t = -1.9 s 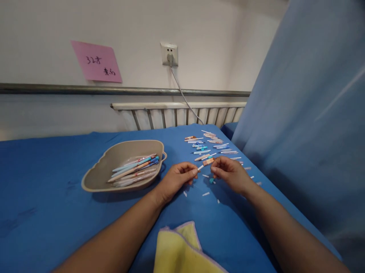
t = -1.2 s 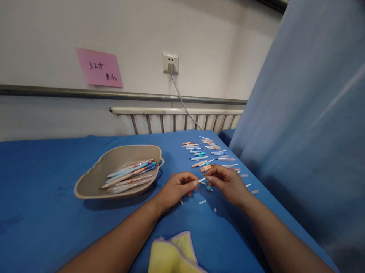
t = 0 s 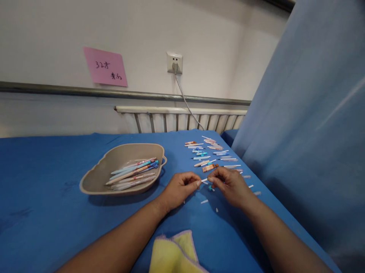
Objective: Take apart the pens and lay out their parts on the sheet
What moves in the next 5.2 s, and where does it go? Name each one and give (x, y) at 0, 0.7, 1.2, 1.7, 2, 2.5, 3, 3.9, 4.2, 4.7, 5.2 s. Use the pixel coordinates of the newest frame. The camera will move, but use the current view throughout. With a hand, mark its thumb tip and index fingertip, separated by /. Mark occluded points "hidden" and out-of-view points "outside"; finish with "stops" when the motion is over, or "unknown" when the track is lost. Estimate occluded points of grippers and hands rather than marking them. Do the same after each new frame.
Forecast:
pen lower barrel with white refill: (200, 182) (195, 176) (195, 176) (196, 177) (196, 177) (195, 176) (195, 177) (195, 176) (197, 178) stops
left hand: (203, 184)/(202, 187) (199, 178)/(198, 181) (199, 177)/(198, 180) (200, 179)/(199, 181) (199, 179)/(199, 181) (199, 178)/(198, 180) (198, 178)/(198, 180) (198, 179)/(198, 181) (199, 179)/(199, 182) (200, 181)/(201, 184) (200, 182)/(201, 185)
right hand: (211, 178)/(211, 183) (212, 194)/(212, 198) (206, 182)/(206, 180) (207, 181)/(202, 178) (205, 186)/(205, 184) (208, 183)/(206, 181) (208, 187)/(208, 187) (209, 175)/(208, 175) (209, 173)/(207, 176) (207, 175)/(206, 177) (208, 176)/(209, 181)

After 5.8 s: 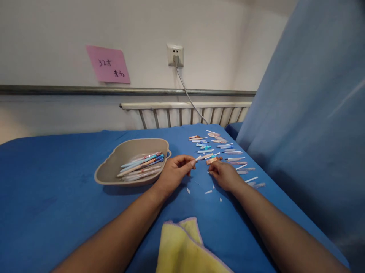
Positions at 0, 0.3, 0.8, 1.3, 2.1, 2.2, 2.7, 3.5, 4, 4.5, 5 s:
pen lower barrel with white refill: (194, 161) (182, 174) (186, 178) (186, 180) (188, 184) (187, 184) (188, 182) (187, 184) (187, 186) (185, 179) (186, 179)
left hand: (198, 162)/(197, 164) (185, 176)/(185, 178) (188, 181)/(189, 182) (187, 182)/(188, 184) (190, 186)/(191, 191) (189, 186)/(191, 190) (189, 186)/(191, 187) (189, 185)/(192, 188) (188, 186)/(192, 190) (186, 180)/(187, 184) (188, 180)/(188, 184)
right hand: (212, 172)/(211, 173) (203, 177)/(201, 176) (191, 191)/(189, 193) (197, 173)/(196, 174) (195, 177)/(194, 179) (196, 178)/(195, 179) (199, 177)/(196, 181) (197, 178)/(196, 182) (196, 179)/(197, 185) (197, 185)/(197, 190) (200, 185)/(200, 187)

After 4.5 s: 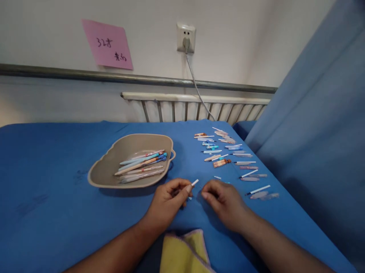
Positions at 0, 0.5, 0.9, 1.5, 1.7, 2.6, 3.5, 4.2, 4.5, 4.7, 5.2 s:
orange patterned upper pen barrel: (222, 164) (222, 164) (222, 164) (222, 164) (217, 163) (221, 167) (216, 173) (216, 168) (210, 177) (209, 181) (210, 183)
right hand: (204, 194)/(204, 199) (208, 194)/(206, 195) (232, 177)/(232, 178) (228, 170)/(221, 162) (230, 172)/(219, 161) (230, 165)/(222, 159) (223, 173)/(221, 174) (221, 170)/(219, 175) (219, 174)/(218, 181) (218, 177)/(218, 184) (220, 177)/(219, 184)

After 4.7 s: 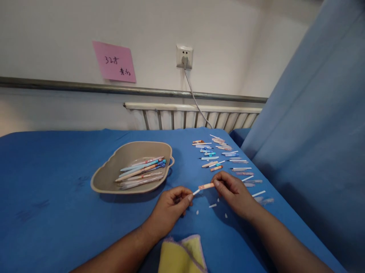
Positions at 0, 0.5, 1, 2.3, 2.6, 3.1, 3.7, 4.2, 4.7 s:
pen lower barrel with white refill: (192, 195) (191, 196) (189, 199) (187, 209) (192, 209) (188, 208) (188, 207) (187, 211) (192, 213)
orange patterned upper pen barrel: (207, 186) (208, 188) (204, 192) (199, 205) (202, 205) (195, 207) (202, 204) (198, 208) (200, 211)
left hand: (195, 197)/(194, 201) (195, 198)/(195, 201) (195, 200)/(196, 202) (197, 210)/(199, 210) (197, 209)/(198, 215) (197, 213)/(196, 208) (196, 211)/(195, 208) (196, 214)/(194, 214) (193, 212)/(192, 223)
right hand: (215, 182)/(215, 189) (217, 182)/(217, 189) (213, 188)/(212, 194) (202, 208)/(200, 206) (203, 208)/(202, 209) (200, 204)/(199, 205) (204, 208)/(201, 209) (199, 211)/(199, 217) (199, 213)/(199, 218)

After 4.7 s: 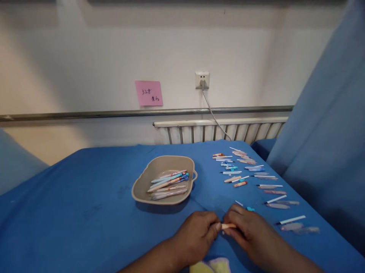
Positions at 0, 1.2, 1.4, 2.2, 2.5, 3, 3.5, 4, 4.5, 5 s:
pen lower barrel with white refill: (220, 227) (205, 201) (203, 204) (206, 205) (206, 206) (208, 212) (211, 205) (215, 219) (170, 180) (172, 184)
orange patterned upper pen barrel: (229, 226) (224, 210) (222, 211) (224, 213) (224, 213) (226, 215) (226, 201) (227, 210) (181, 177) (180, 182)
left hand: (221, 226)/(220, 238) (215, 206)/(213, 195) (217, 206)/(212, 205) (220, 210)/(212, 192) (219, 211)/(210, 194) (220, 215)/(219, 212) (216, 203)/(214, 203) (224, 218)/(224, 220) (175, 178)/(175, 177) (171, 183)/(170, 185)
right hand: (227, 228)/(228, 234) (228, 213)/(227, 220) (227, 215)/(225, 221) (227, 214)/(230, 224) (229, 215)/(231, 223) (231, 210)/(230, 215) (241, 191)/(239, 198) (236, 198)/(238, 209) (243, 197)/(234, 205) (261, 176)/(255, 181)

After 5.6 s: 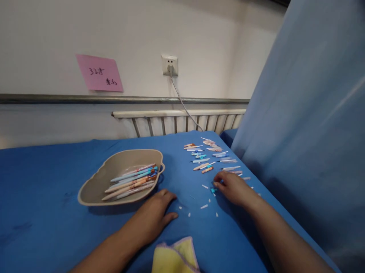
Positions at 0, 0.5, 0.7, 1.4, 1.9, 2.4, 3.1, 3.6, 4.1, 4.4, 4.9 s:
orange patterned upper pen barrel: (207, 170) (207, 170) (207, 170) (207, 170) (204, 169) (203, 173) (199, 175) (199, 176) (199, 176) (199, 176) hidden
white pen refill: (209, 165) (209, 165) (209, 165) (209, 165) (209, 165) (209, 165) (199, 173) (202, 173) (206, 162) (199, 168) (194, 174)
left hand: (176, 215)/(180, 202) (205, 196)/(208, 192) (195, 218)/(195, 200) (198, 184)/(198, 182) (193, 177)/(192, 176) (194, 178)/(193, 177) (195, 179)/(194, 178) (195, 178)/(194, 176) (193, 176)/(192, 175) stops
right hand: (217, 184)/(216, 185) (214, 180)/(212, 185) (219, 179)/(217, 182) (206, 183)/(204, 186) (211, 165)/(208, 164) (210, 170)/(205, 168) (209, 174)/(205, 174) (209, 175)/(207, 176) (210, 166)/(206, 166) (205, 168)/(203, 172) (198, 173)/(197, 178)

